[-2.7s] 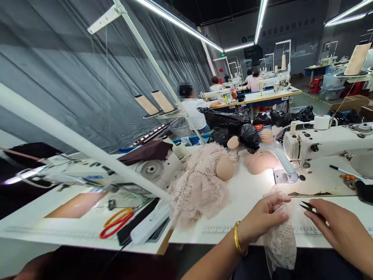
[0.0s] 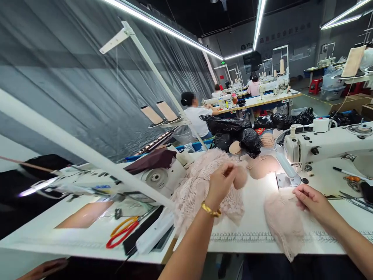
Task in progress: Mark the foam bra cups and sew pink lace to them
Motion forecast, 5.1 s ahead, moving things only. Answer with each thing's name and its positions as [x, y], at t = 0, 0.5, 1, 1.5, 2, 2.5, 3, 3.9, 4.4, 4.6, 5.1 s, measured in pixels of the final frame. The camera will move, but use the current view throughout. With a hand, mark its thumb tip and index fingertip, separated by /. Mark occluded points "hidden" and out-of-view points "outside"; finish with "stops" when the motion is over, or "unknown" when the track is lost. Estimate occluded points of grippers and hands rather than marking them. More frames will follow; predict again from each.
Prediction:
pink lace piece: [284, 222] [287, 233] [260, 178] [264, 187] [265, 187] [264, 188] [263, 187] [268, 181] [273, 179] [274, 180] [285, 187]
beige foam bra cup: hidden [284, 202] [277, 190] [289, 192] [294, 192] [293, 191] [293, 190] [292, 192] [293, 192] [293, 193] [289, 190]
left hand: [239, 171]/[241, 172] [294, 220]/[293, 194] [273, 203]/[269, 205] [281, 196]/[279, 200] [290, 197]/[288, 198] [290, 197]/[289, 198] [290, 195]/[287, 199] [289, 193]/[290, 192] [289, 189]/[288, 189] [288, 186]/[288, 187] [280, 189]/[287, 186]
right hand: [295, 188]/[294, 197] [290, 207]/[288, 211] [294, 197]/[284, 200] [305, 193]/[293, 195] [305, 196]/[298, 201] [307, 197]/[295, 198] [306, 197]/[294, 198] [301, 192]/[294, 193] [301, 187]/[302, 195] [300, 187]/[302, 195] [296, 187]/[292, 185]

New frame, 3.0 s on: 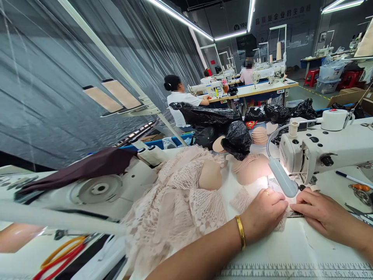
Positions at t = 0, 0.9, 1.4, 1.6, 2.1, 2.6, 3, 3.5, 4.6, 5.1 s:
pink lace piece: [254, 198] [259, 189] [265, 186] [266, 187] [281, 199] [280, 255] [290, 256] [293, 253] [297, 218] [295, 217]
beige foam bra cup: [290, 202] [288, 203] [290, 203] [289, 204] [286, 203] [284, 260] [296, 259] [298, 252] hidden hidden
left hand: [286, 210]/[282, 214] [285, 206]/[287, 203] [285, 200]/[284, 199] [283, 195]/[283, 196] [274, 202]/[283, 198] [264, 242]/[268, 223] [275, 247]/[278, 220] [279, 242]/[282, 225] [281, 228]/[278, 227] [281, 226]/[275, 225]
right hand: [306, 211]/[291, 211] [299, 204]/[291, 205] [300, 198]/[301, 207] [299, 197]/[300, 207] [295, 201]/[289, 196] [298, 268]/[295, 221] [312, 257]/[310, 216] [309, 252]/[310, 211] [312, 205]/[291, 205] [309, 205]/[289, 205]

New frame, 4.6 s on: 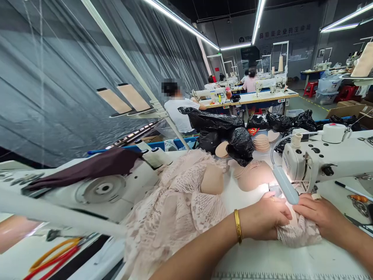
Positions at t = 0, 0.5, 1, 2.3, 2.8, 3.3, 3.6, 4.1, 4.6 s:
pink lace piece: [297, 227] [296, 226] [294, 219] [293, 211] [297, 207] [291, 209] [291, 209] [292, 209] [291, 205]
left hand: [282, 237]/[279, 236] [282, 234]/[276, 233] [278, 220]/[277, 225] unknown
right hand: [312, 214]/[292, 214] [310, 214]/[290, 213] [311, 217]/[299, 224] [311, 212]/[300, 210] [311, 201]/[300, 193] [306, 213]/[291, 200] [307, 207]/[292, 204] [307, 207]/[292, 204] [309, 205]/[288, 195]

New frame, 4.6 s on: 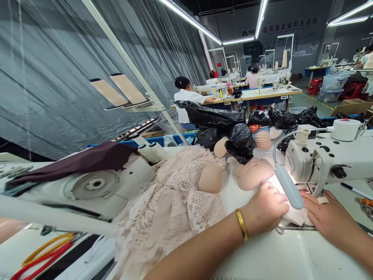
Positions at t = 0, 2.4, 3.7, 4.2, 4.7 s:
pink lace piece: [293, 207] [287, 197] [274, 177] [270, 178] [270, 178]
pink lace piece: hidden hidden hidden [227, 256] [271, 267]
right hand: [312, 207]/[290, 195] [312, 205]/[305, 202] [306, 213]/[299, 216] outside/[268, 227] [275, 227]/[270, 236]

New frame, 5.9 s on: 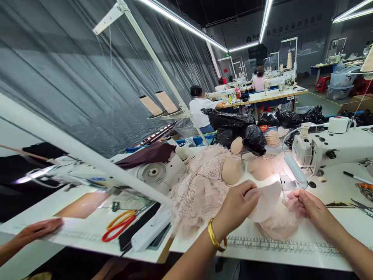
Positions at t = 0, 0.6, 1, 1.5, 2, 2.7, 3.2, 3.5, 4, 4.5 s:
pink lace piece: [280, 222] [283, 198] [272, 183] [273, 179] [282, 196] [275, 186] [277, 190] stops
beige foam bra cup: [266, 200] [285, 195] [295, 193] [295, 195] [295, 194] [296, 193] hidden hidden hidden hidden
black thread snips: [360, 205] [360, 205] [360, 205] [360, 205] [360, 205] [360, 205] [360, 205] [360, 205] [360, 205] [343, 212]
left hand: [257, 194]/[256, 199] [273, 201]/[273, 203] [288, 198]/[285, 202] [290, 199]/[285, 201] [293, 161]/[295, 152] [292, 194]/[296, 196] [313, 212]/[308, 202] [299, 177]/[297, 185] [307, 207]/[315, 213] [305, 200]/[304, 206]
right hand: [299, 189]/[287, 199] [300, 204]/[289, 203] [306, 196]/[292, 197] [307, 200]/[297, 201] [302, 197]/[296, 200] [307, 192]/[302, 195] [309, 208]/[310, 216] [305, 175]/[313, 182] [326, 214]/[328, 226] [336, 208]/[335, 210]

